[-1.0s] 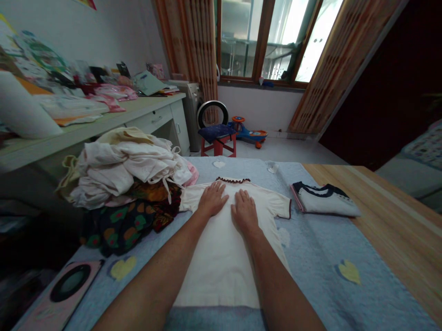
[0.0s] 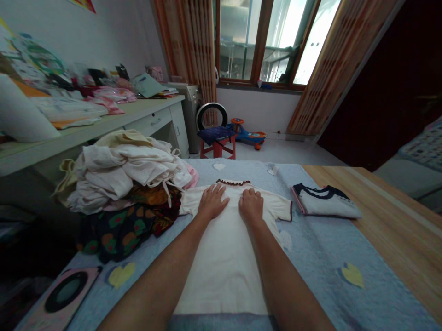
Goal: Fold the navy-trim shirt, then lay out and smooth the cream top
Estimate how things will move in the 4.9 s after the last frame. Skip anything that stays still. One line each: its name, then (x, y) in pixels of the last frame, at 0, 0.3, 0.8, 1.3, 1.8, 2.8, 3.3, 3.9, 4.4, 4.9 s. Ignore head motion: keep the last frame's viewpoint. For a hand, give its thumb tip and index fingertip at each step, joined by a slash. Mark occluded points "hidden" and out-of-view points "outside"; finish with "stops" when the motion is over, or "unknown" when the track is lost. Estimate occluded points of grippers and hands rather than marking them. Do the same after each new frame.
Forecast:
right hand: (242, 197)/(243, 194) (242, 197)/(242, 187) (243, 197)/(250, 187) (245, 197)/(247, 190) (247, 197)/(253, 191) (244, 199)/(244, 195) (244, 199)/(245, 194) (246, 198)/(245, 190) (229, 200)/(231, 191) (232, 195)/(238, 188)

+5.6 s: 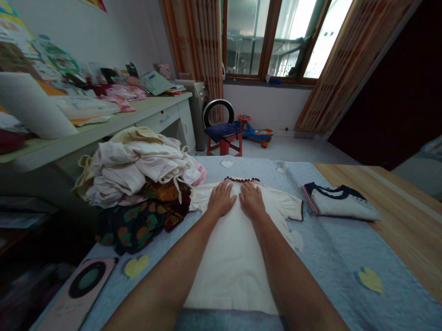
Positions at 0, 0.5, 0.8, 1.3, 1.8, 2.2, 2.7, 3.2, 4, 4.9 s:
right hand: (241, 194)/(241, 186) (242, 194)/(244, 184) (242, 193)/(251, 184) (244, 194)/(253, 184) (252, 201)/(262, 191) (256, 202)/(259, 193) (257, 201)/(257, 193) (244, 204)/(252, 192) (236, 208)/(242, 194) (233, 222)/(234, 206)

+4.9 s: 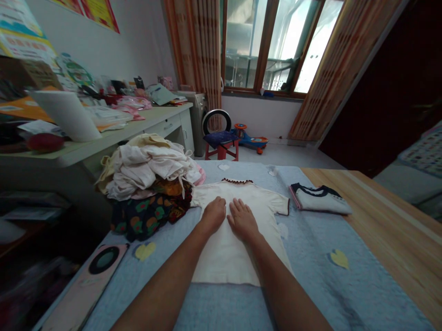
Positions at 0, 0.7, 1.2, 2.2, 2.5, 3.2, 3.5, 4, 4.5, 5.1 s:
left hand: (224, 207)/(225, 207) (229, 215)/(232, 204) (228, 214)/(233, 208) (230, 211)/(233, 202) (230, 213)/(233, 204) (230, 213)/(233, 204) (230, 213)/(233, 204) (229, 214)/(231, 203) (227, 219)/(222, 204) (225, 219)/(221, 205)
right hand: (229, 216)/(229, 204) (234, 214)/(235, 201) (235, 214)/(232, 205) (235, 214)/(233, 204) (238, 211)/(233, 207) (234, 214)/(236, 202) (235, 213)/(242, 201) (237, 212)/(243, 201) (237, 213)/(243, 202) (243, 213)/(248, 202)

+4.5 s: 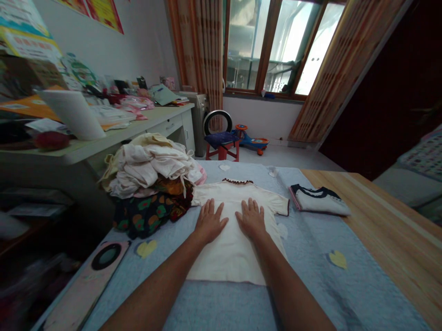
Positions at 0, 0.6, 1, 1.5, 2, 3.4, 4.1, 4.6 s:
left hand: (227, 219)/(222, 204) (225, 219)/(221, 205) (224, 219)/(221, 205) (224, 219)/(221, 205) (225, 219)/(222, 205) (227, 226)/(231, 216) (225, 225)/(231, 223) (227, 227)/(228, 227)
right hand: (237, 213)/(243, 202) (243, 213)/(248, 203) (250, 213)/(256, 203) (250, 216)/(259, 205) (247, 217)/(255, 206) (243, 217)/(238, 210) (239, 220)/(232, 212) (237, 226)/(230, 218)

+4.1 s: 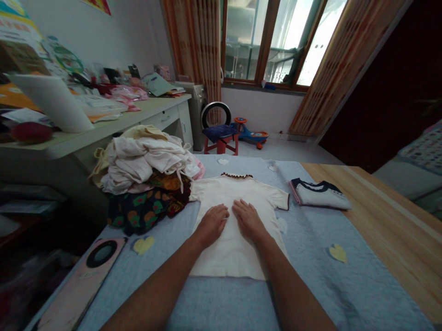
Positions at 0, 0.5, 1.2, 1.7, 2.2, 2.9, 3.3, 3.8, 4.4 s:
left hand: (224, 220)/(230, 218) (226, 222)/(227, 222) (224, 220)/(230, 208) (224, 220)/(232, 211) (229, 223)/(234, 214) (230, 228)/(234, 214) (230, 228)/(233, 214) (230, 226)/(233, 215) (226, 220)/(228, 219)
right hand: (238, 215)/(231, 207) (236, 221)/(229, 213) (233, 220)/(226, 208) (232, 218)/(235, 204) (238, 214)/(245, 201) (251, 210)/(258, 200) (249, 212)/(259, 201) (242, 214)/(242, 201) (229, 220)/(224, 210)

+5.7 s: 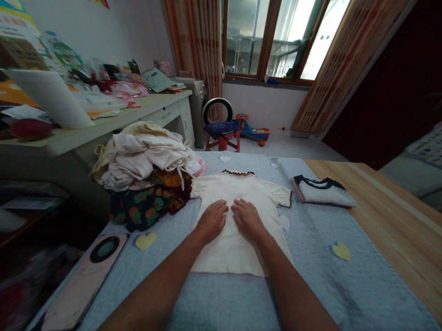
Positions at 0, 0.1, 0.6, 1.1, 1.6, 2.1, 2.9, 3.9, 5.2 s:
left hand: (224, 216)/(229, 211) (224, 216)/(229, 211) (223, 216)/(230, 207) (224, 216)/(229, 207) (225, 216)/(224, 202) (220, 212)/(218, 199) (226, 217)/(229, 208) (221, 214)/(227, 204) (229, 230)/(230, 210)
right hand: (236, 217)/(230, 208) (237, 217)/(230, 210) (242, 216)/(232, 219) (239, 214)/(233, 205) (236, 218)/(230, 206) (237, 220)/(228, 214) (243, 222)/(240, 229) (235, 221)/(226, 210) (253, 228)/(247, 230)

